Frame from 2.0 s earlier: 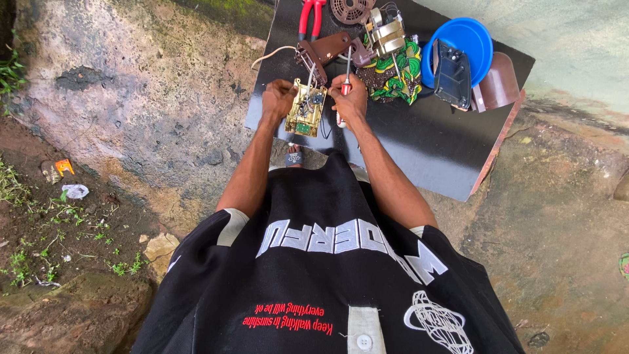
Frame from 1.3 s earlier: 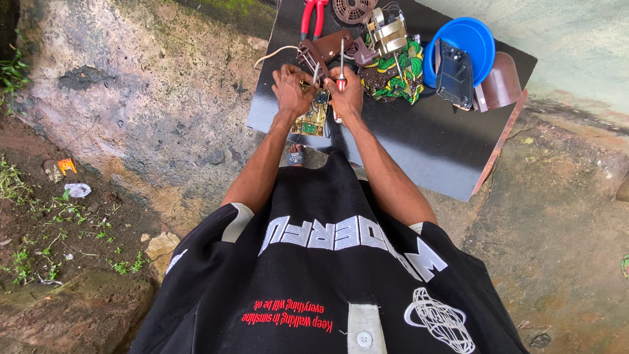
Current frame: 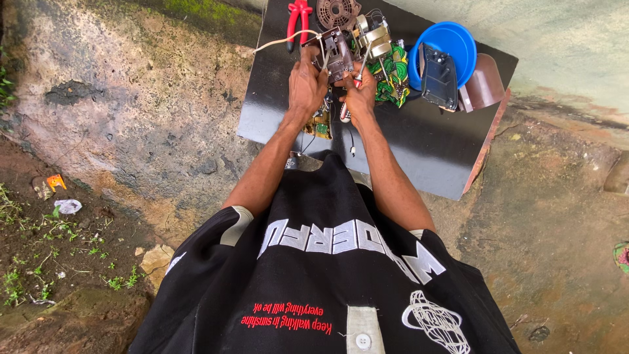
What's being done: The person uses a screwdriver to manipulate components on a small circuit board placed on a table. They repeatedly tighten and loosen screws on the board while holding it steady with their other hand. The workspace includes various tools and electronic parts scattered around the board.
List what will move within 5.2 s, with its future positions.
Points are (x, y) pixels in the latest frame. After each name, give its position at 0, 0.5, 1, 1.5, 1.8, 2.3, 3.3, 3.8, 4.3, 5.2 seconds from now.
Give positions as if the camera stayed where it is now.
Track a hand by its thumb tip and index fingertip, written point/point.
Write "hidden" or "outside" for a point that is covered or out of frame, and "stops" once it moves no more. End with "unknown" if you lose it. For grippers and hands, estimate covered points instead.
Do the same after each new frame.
screwdriver with stars-and-stripes handle: (358, 82) (344, 84) (343, 78) (337, 77) (334, 76) (333, 78) stops
yellow circuit board: (318, 116) (312, 118) (301, 114) (302, 115) (300, 114) (299, 116) (305, 107) (302, 118) (309, 112) (311, 110)
brown plastic housing with cord: (335, 53) (316, 56) (305, 56) (301, 54) (302, 53) (302, 54) (308, 51) (306, 62) stops
left hand: (321, 72)/(318, 51) (312, 74)/(316, 63) (304, 73)/(305, 65) (309, 66)/(306, 65) (306, 67)/(307, 62) (308, 73)/(305, 65) (277, 71)/(263, 44) (283, 55)/(283, 48) (294, 62)/(291, 53) (294, 61)/(293, 51)
right hand: (344, 74)/(347, 64) (330, 78)/(329, 69) (334, 76)/(331, 62) (329, 81)/(322, 61) (327, 76)/(318, 59) (324, 81)/(319, 63) (326, 79)/(326, 54) (309, 78)/(317, 61) (320, 77)/(320, 62) (319, 75)/(320, 59)

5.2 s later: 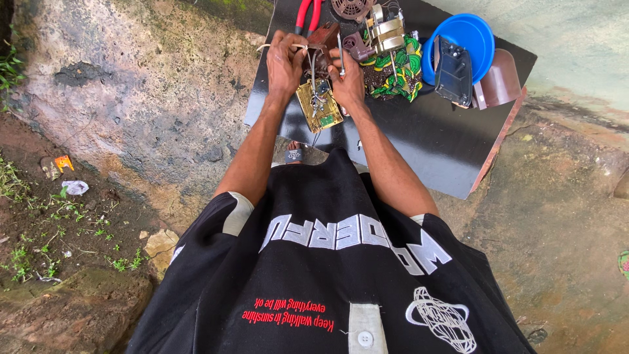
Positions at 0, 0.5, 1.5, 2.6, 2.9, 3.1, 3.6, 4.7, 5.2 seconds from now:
screwdriver with stars-and-stripes handle: (343, 76) (348, 79) (386, 78) (367, 84) (364, 84) (364, 84) (360, 85) stops
yellow circuit board: (319, 105) (321, 106) (345, 105) (351, 99) (350, 102) (349, 103) (348, 104) stops
brown plastic housing with cord: (318, 53) (318, 54) (341, 49) (342, 44) (342, 46) stops
left hand: (304, 53)/(304, 43) (302, 80)/(301, 59) (331, 79)/(325, 53) (339, 71)/(326, 52) (336, 72)/(325, 51) stops
right hand: (329, 69)/(331, 52) (333, 70)/(336, 57) (381, 58)/(382, 54) (371, 92)/(375, 79) (369, 93)/(373, 80) (368, 94)/(372, 80) (364, 100)/(367, 80) (355, 81)/(369, 73) (366, 96)/(362, 73)

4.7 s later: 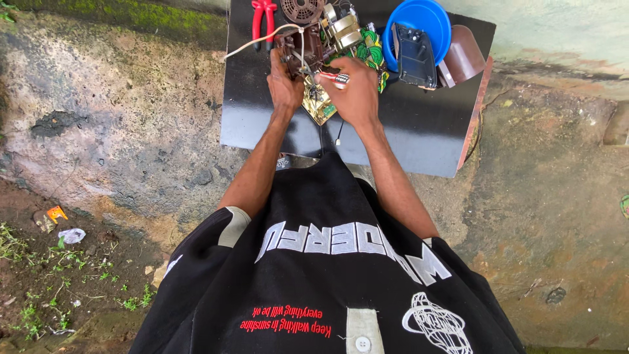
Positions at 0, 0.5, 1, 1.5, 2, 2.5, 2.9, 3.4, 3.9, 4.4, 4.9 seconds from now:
left hand: (299, 74)/(283, 48) (303, 76)/(286, 52) (305, 73)/(288, 52) (305, 74)/(288, 53) (301, 72)/(290, 59) (301, 73)/(299, 65) (303, 70)/(300, 62) (305, 67)/(297, 63) (306, 71)/(303, 70) (301, 65)/(300, 63) (300, 69)/(300, 65)
right hand: (319, 76)/(331, 66) (331, 89)/(323, 67) (328, 72)/(336, 73) (334, 92)/(333, 68) (325, 76)/(337, 68) (325, 81)/(336, 66) (321, 85)/(340, 68) (330, 84)/(338, 75) (335, 84)/(343, 70) (334, 81)/(342, 73) (331, 84)/(336, 70)

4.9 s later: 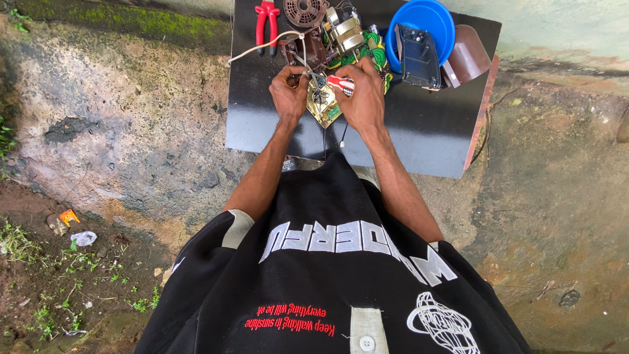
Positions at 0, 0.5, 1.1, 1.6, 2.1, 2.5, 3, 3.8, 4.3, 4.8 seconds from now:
right hand: (334, 90)/(340, 75) (330, 80)/(342, 85) (331, 89)/(331, 77) (318, 93)/(327, 65) (332, 90)/(333, 72) (326, 95)/(338, 71) (331, 93)/(334, 73) (333, 93)/(336, 82) (336, 97)/(335, 81) (332, 82)/(334, 80)

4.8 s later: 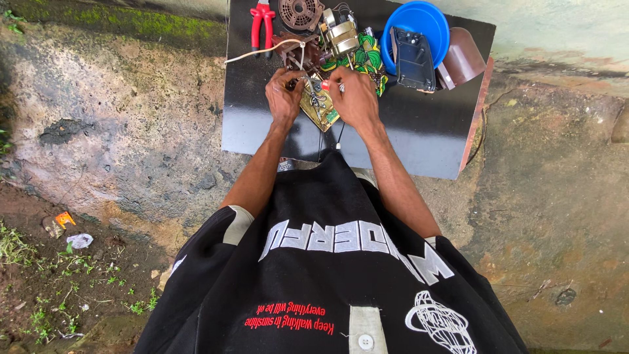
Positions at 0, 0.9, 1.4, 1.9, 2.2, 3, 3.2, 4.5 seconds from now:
screwdriver with stars-and-stripes handle: (323, 85) (324, 84) (326, 81) (324, 84) (317, 92) (330, 68) (333, 66) (330, 77)
yellow circuit board: (320, 106) (319, 105) (318, 104) (312, 108) (309, 115) (306, 124) stops
brown plastic housing with cord: (301, 55) (298, 57) (295, 59) (277, 67) (277, 66) (281, 76) stops
left hand: (303, 82)/(302, 73) (303, 81)/(296, 79) (300, 80)/(292, 78) (280, 89)/(276, 90) (283, 91)/(286, 85) (284, 53)/(284, 55) (279, 27)/(278, 26) (273, 3)/(270, 4)
right hand: (329, 82)/(332, 80) (337, 95)/(335, 80) (336, 94)/(338, 79) (334, 100)/(337, 80) (328, 107)/(330, 87) (335, 80)/(338, 75) (339, 75)/(340, 77) (335, 83)/(336, 86)

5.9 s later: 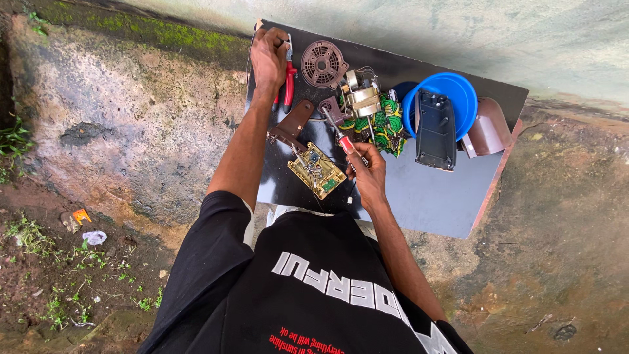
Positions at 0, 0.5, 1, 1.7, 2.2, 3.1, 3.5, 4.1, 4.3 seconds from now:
screwdriver with stars-and-stripes handle: (345, 143) (346, 143) (347, 143) (347, 142) (350, 145) (351, 142) (348, 144) (321, 101) (318, 96)
red-handled pliers: (289, 71) (289, 71) (289, 71) (287, 58) (285, 61) (286, 67) (284, 67) (283, 72) (284, 73)
left hand: (282, 42)/(284, 40) (275, 43)/(281, 43) (278, 49)/(284, 44) (293, 68)/(293, 72) (293, 81)/(292, 64) (293, 87)/(293, 80) (297, 94)/(295, 86) (289, 97)/(285, 84) (290, 95)/(286, 85)
right hand: (349, 151)/(350, 149) (350, 151)/(350, 150) (350, 151)/(351, 150) (350, 150)/(351, 149) (353, 153)/(354, 152) (355, 151)/(356, 151) (351, 151)/(352, 151) (319, 107)/(317, 93) (320, 103)/(314, 87)

